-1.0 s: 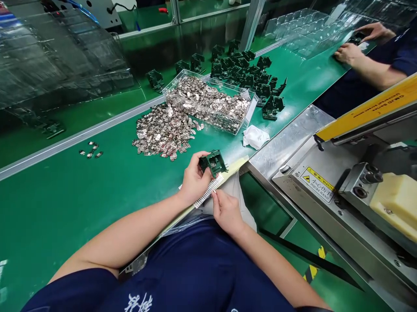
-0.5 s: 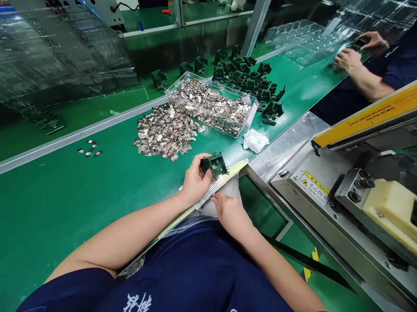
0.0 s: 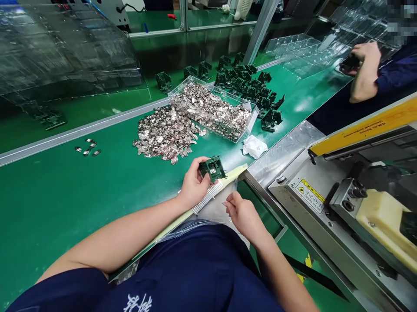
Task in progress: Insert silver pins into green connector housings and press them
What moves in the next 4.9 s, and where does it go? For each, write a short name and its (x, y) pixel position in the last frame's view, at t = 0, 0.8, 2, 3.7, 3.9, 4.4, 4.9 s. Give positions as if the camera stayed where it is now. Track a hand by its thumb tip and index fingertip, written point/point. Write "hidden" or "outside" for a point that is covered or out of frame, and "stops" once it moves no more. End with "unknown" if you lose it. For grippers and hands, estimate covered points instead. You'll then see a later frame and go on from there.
green connector housing: (212, 168) (213, 170) outside hidden hidden hidden hidden
green connector housing: (410, 227) (410, 227) outside (128, 82) (135, 87) (148, 88) (148, 88)
green connector housing: (52, 119) (52, 119) (52, 119) (52, 119) (52, 119) (52, 119) (69, 97)
left hand: (217, 172)/(209, 162) (214, 181)/(212, 168) outside (144, 94)/(128, 82) (147, 95)/(132, 86) (79, 116)/(28, 94) (104, 112)/(73, 101)
right hand: (226, 202)/(224, 200) (218, 181)/(218, 181) outside (261, 174)/(259, 170) (219, 145)/(216, 143) (206, 133)/(207, 136) (210, 151)/(214, 155)

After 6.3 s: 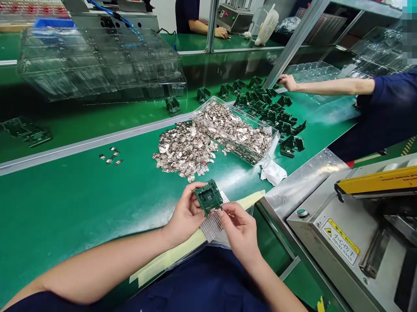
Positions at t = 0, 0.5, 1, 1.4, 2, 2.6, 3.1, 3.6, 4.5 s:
green connector housing: (209, 197) (217, 206) (214, 207) (213, 214) (225, 212) (225, 209) (225, 210) (229, 214) (378, 311)
left hand: (218, 213)/(205, 187) (216, 217)/(214, 196) (213, 211)/(211, 197) (213, 215)/(211, 201) (228, 215)/(219, 197) (227, 214)/(222, 197) (222, 216)/(223, 198) (225, 220)/(226, 202) (360, 304)/(385, 278)
right hand: (221, 211)/(218, 214) (220, 211)/(218, 212) (218, 209)/(222, 210) (214, 215)/(222, 219) (231, 235)/(231, 228) (239, 225)/(237, 224) (227, 214)/(228, 217) (226, 215)/(230, 221) outside/(408, 305)

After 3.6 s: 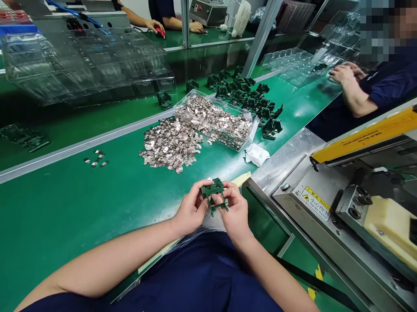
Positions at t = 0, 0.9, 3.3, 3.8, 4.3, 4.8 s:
green connector housing: (413, 232) (413, 232) (192, 119) (144, 102) stops
green connector housing: (214, 193) (379, 260) hidden hidden hidden hidden
green connector housing: (33, 141) (33, 141) (33, 141) (33, 141) outside (125, 167)
left hand: (212, 199)/(212, 184) (323, 242)/(341, 219) (189, 126)/(188, 109) (135, 107)/(119, 97) (52, 119)/(27, 112) (130, 171)/(124, 159)
right hand: (212, 194)/(217, 200) (343, 276)/(359, 236) unknown

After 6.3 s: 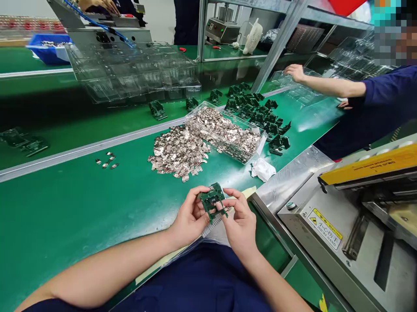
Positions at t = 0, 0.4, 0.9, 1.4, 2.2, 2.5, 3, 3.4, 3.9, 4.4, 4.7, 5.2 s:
green connector housing: (213, 200) (213, 203) (210, 206) (216, 216) (198, 178) (201, 179) (233, 190) (231, 192) (230, 191) (228, 192) (229, 194) (232, 197)
sheet of silver pins: (214, 223) (214, 223) (214, 223) (214, 223) (229, 215) (223, 210) (224, 216) (222, 218) (219, 218) (222, 220) stops
left hand: (216, 214)/(210, 193) (211, 208)/(209, 194) (211, 208)/(207, 196) (217, 217)/(213, 204) (206, 188)/(195, 178) (209, 186)/(198, 177) (240, 198)/(230, 186) (237, 199)/(230, 184) (234, 196)/(228, 183) (232, 196)/(227, 184) (230, 198)/(228, 186) (229, 200)/(230, 188)
right hand: (220, 205)/(218, 205) (218, 204)/(218, 207) (214, 207)/(217, 210) (227, 216)/(227, 218) (229, 223)/(224, 217) (231, 210)/(220, 211) (236, 229)/(227, 233) (223, 230)/(218, 240) (219, 231)/(222, 241) (233, 231)/(228, 235) (245, 210)/(243, 210) (234, 198)/(233, 202)

